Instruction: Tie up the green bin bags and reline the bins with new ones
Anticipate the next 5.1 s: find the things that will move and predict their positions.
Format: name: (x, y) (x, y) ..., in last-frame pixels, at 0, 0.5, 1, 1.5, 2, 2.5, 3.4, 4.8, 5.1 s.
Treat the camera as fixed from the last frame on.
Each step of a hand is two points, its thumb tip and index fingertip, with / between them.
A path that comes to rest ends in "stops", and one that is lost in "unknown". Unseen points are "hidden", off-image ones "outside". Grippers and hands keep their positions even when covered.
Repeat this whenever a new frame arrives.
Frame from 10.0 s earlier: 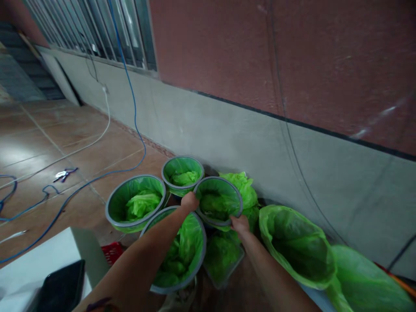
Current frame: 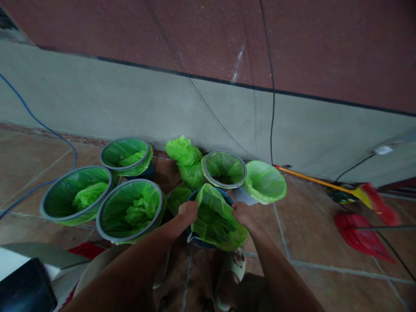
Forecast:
filled green drawstring bag: (216, 219) (214, 212) (214, 217) (215, 216) (213, 210) (211, 218) (209, 221) (209, 217) (208, 218)
left hand: (196, 212)/(195, 209) (179, 186)/(181, 187) (193, 210)/(189, 203) (190, 216)/(188, 215) (181, 199)/(180, 200) (213, 184)/(214, 190) (220, 194)/(224, 199) (200, 192)/(200, 194) (207, 182)/(209, 191)
right hand: (230, 208)/(229, 211) (249, 213)/(247, 214) (234, 209)/(232, 208) (241, 207)/(238, 209) (247, 203)/(245, 209) (247, 183)/(244, 184) (220, 200)/(218, 202) (236, 202)/(235, 207) (234, 195)/(230, 200)

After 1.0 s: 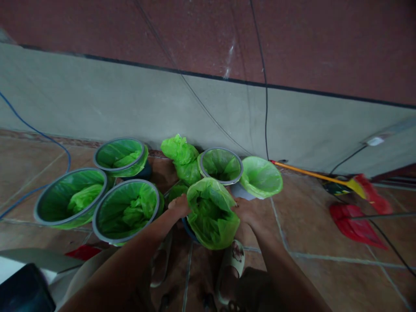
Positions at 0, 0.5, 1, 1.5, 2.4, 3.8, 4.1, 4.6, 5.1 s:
filled green drawstring bag: (212, 214) (213, 213) (210, 208) (207, 215) (206, 219) (206, 215) (205, 215) (206, 219) (206, 220)
left hand: (190, 208)/(186, 201) (188, 215)/(186, 214) (178, 197)/(177, 199) (208, 181)/(209, 187) (216, 191)/(220, 196) (196, 190)/(196, 192) (202, 180)/(205, 189) (216, 198)/(216, 203) (210, 193)/(212, 196)
right hand: (231, 206)/(229, 205) (237, 203)/(235, 205) (243, 199)/(242, 205) (241, 179)/(238, 180) (216, 197)/(215, 199) (232, 198)/(232, 203) (230, 192)/(227, 197) (213, 196)/(213, 192) (222, 191)/(220, 190)

